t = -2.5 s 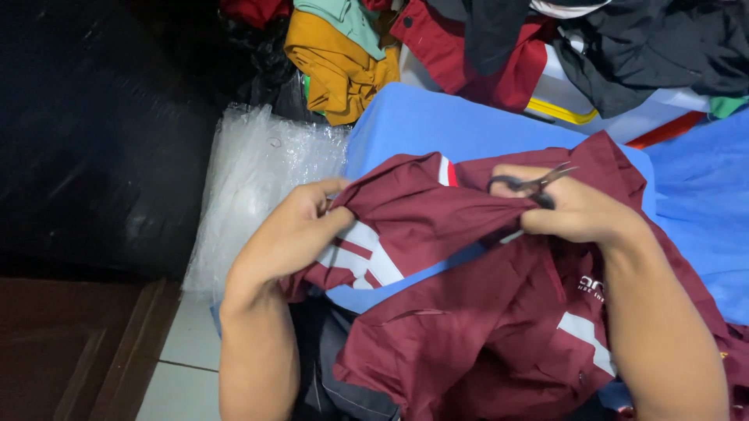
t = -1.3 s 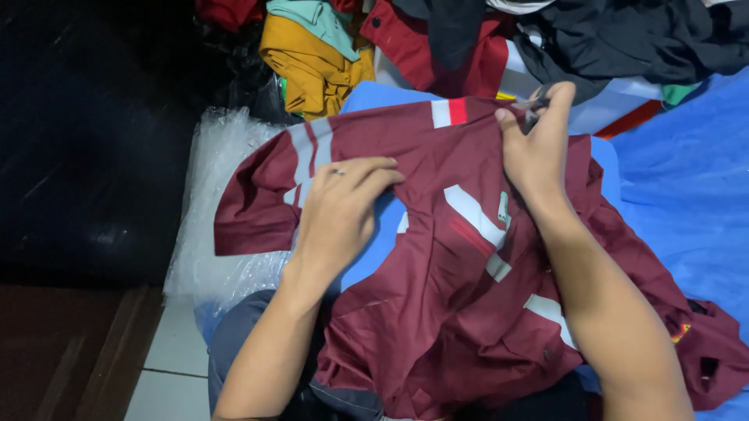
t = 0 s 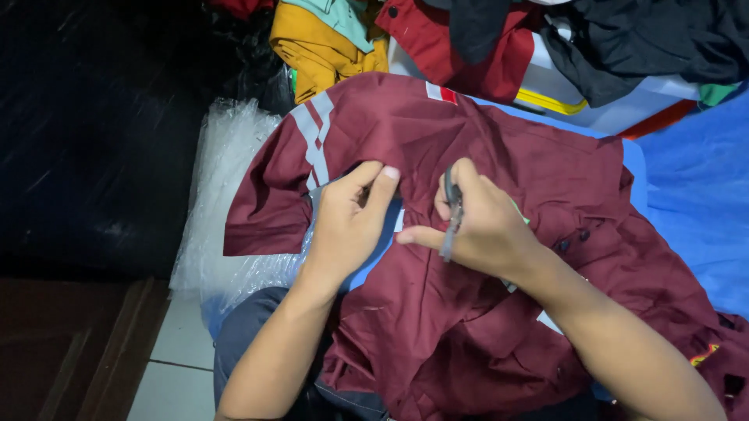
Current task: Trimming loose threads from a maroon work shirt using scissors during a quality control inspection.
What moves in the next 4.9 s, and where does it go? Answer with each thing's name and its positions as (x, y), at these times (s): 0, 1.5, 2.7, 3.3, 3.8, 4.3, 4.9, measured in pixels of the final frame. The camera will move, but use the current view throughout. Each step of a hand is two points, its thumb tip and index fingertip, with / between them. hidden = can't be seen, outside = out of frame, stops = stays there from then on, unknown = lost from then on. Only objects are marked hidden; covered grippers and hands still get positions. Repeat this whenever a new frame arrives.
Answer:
maroon work shirt: (491, 287) (505, 278) (501, 271) (506, 273) (510, 282) stops
small black-handled scissors: (452, 216) (564, 163) (501, 148) (541, 123) (537, 187) (566, 136) (560, 137)
left hand: (388, 173)/(390, 206) (248, 125)/(244, 112) (284, 165)/(275, 178) (340, 171)/(378, 161) (449, 216)/(436, 209) (401, 182)/(412, 192) (402, 194)/(403, 189)
right hand: (409, 239)/(454, 203) (493, 171)/(523, 176) (470, 138)/(477, 133) (507, 133)/(511, 123) (505, 214)/(505, 205) (546, 128)/(534, 132) (546, 127)/(531, 129)

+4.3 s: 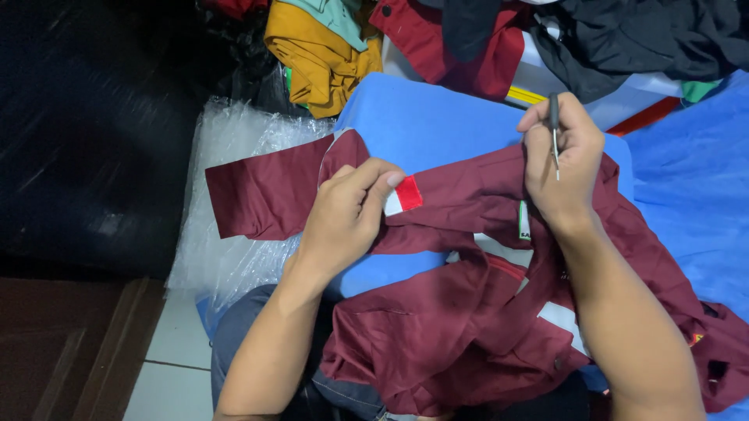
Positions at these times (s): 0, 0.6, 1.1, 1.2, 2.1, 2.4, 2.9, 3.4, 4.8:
maroon work shirt: (503, 275) (499, 274) (499, 270) (500, 272) (505, 266) (509, 260) (521, 258) (496, 268) (497, 264)
small black-handled scissors: (555, 131) (548, 131) (546, 129) (546, 122) (540, 116) (568, 105) (521, 121) (445, 210) (503, 184)
left hand: (395, 176)/(406, 186) (397, 187)/(397, 182) (381, 197)/(334, 193) (367, 219)/(326, 201) (478, 311)/(469, 300) (463, 319)/(454, 314) (500, 331)/(480, 320) (378, 217)/(377, 176) (335, 175)/(330, 201)
right hand: (535, 123)/(524, 127) (535, 122)/(521, 124) (538, 115)/(529, 126) (537, 116)/(530, 125) (501, 111)/(544, 134) (525, 102)/(552, 120) (509, 121)/(524, 123) (408, 234)/(420, 186) (476, 197)/(496, 202)

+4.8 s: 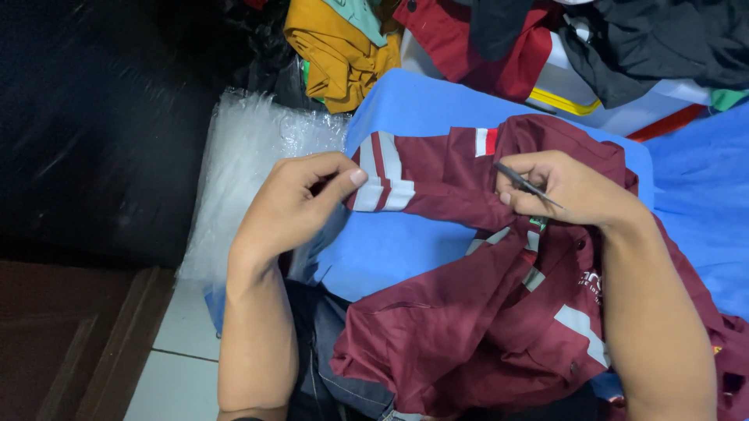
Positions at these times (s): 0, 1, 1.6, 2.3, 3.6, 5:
small black-handled scissors: (527, 187) (505, 198) (537, 152) (635, 135) (492, 207) (496, 215)
left hand: (360, 172)/(353, 199) (364, 205)/(393, 176) (314, 213)/(366, 176) (347, 189)/(357, 147) (426, 212)/(433, 180) (446, 194)/(438, 196)
right hand: (498, 200)/(519, 205) (459, 200)/(455, 207) (515, 145)/(508, 161) (604, 116)/(588, 134) (465, 185)/(478, 194) (465, 190)/(477, 200)

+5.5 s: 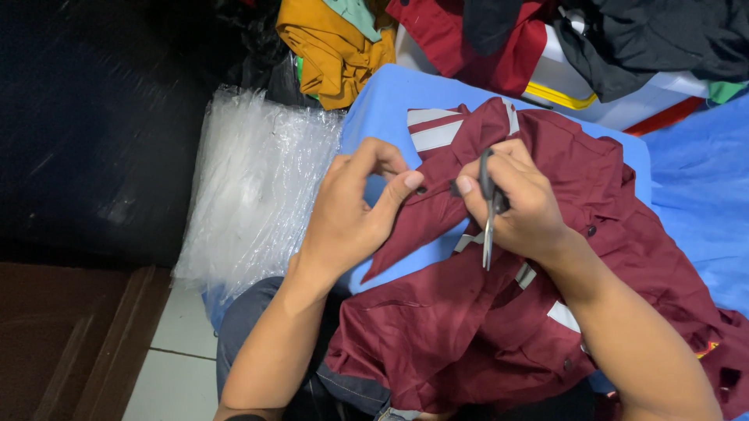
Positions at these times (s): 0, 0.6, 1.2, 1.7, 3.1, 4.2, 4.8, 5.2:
small black-handled scissors: (488, 208) (489, 228) (472, 239) (498, 228) (474, 223) (478, 171) (482, 175) (472, 187)
left hand: (422, 176)/(404, 174) (408, 181)/(438, 183) (438, 193)/(426, 187) (424, 188)/(418, 181) (420, 198)/(426, 198) (460, 199)/(446, 205) (418, 169)/(421, 170) (420, 172)/(427, 174)
right hand: (462, 177)/(463, 182) (460, 199)/(468, 205) (451, 209)/(458, 219) (460, 196)/(454, 186) (445, 195)/(445, 188) (464, 198)/(484, 198) (488, 194)/(528, 198) (483, 205)/(531, 202)

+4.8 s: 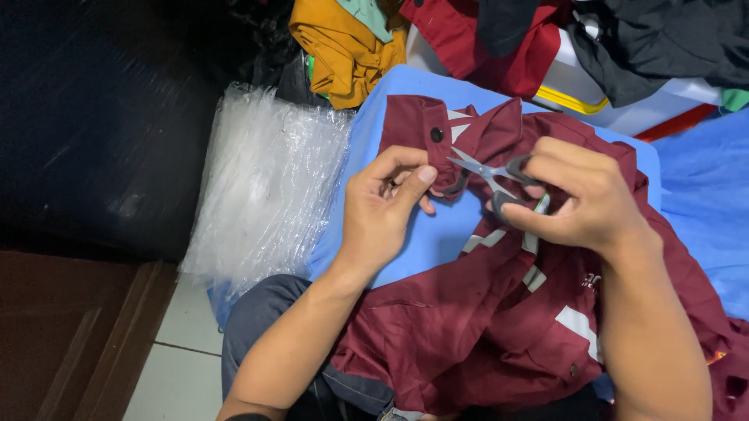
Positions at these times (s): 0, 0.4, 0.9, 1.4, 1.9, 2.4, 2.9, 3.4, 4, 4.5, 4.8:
small black-handled scissors: (494, 178) (484, 189) (484, 189) (480, 188) (486, 187) (492, 178) (559, 110) (505, 126) (467, 154) (473, 152) (460, 165)
left hand: (431, 170)/(434, 170) (433, 173)/(440, 175) (426, 172)/(436, 176) (426, 171)/(437, 178) (423, 168)/(435, 177) (426, 170)/(437, 179) (440, 174)/(448, 167) (454, 205)/(483, 202) (462, 186)/(441, 170) (442, 190)/(448, 204) (452, 188)/(452, 205)
right hand: (500, 196)/(540, 201) (494, 207)/(543, 206) (498, 207)/(543, 206) (494, 206)/(534, 204) (497, 207)/(543, 203) (499, 194)/(536, 200) (559, 145)/(530, 136) (478, 191)/(484, 167) (470, 199)/(479, 191) (463, 187)/(468, 187) (477, 181)/(468, 195)

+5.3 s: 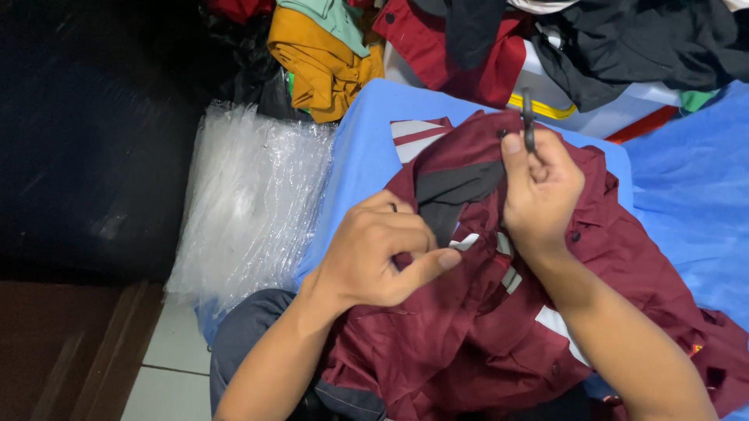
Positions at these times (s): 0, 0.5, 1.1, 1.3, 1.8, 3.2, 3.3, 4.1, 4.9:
maroon work shirt: (501, 275) (495, 293) (500, 275) stops
small black-handled scissors: (528, 120) (434, 230) (468, 155) (469, 142) (445, 158) (485, 118) (487, 115) (453, 139) (461, 139)
left hand: (457, 254)/(413, 267) (383, 202)/(386, 224) (392, 231)/(406, 181) (401, 180)/(410, 158) (349, 188)/(336, 268) (364, 186)/(363, 160) (407, 212)/(388, 153) (355, 154)/(378, 143) (365, 164)/(358, 138)
right hand: (520, 135)/(511, 147) (442, 230)/(419, 225) (463, 171)/(465, 177) (467, 159)/(464, 171) (456, 171)/(454, 174) (463, 164)/(462, 146) (461, 165)/(459, 144) (468, 156)/(456, 167) (441, 204)/(464, 167)

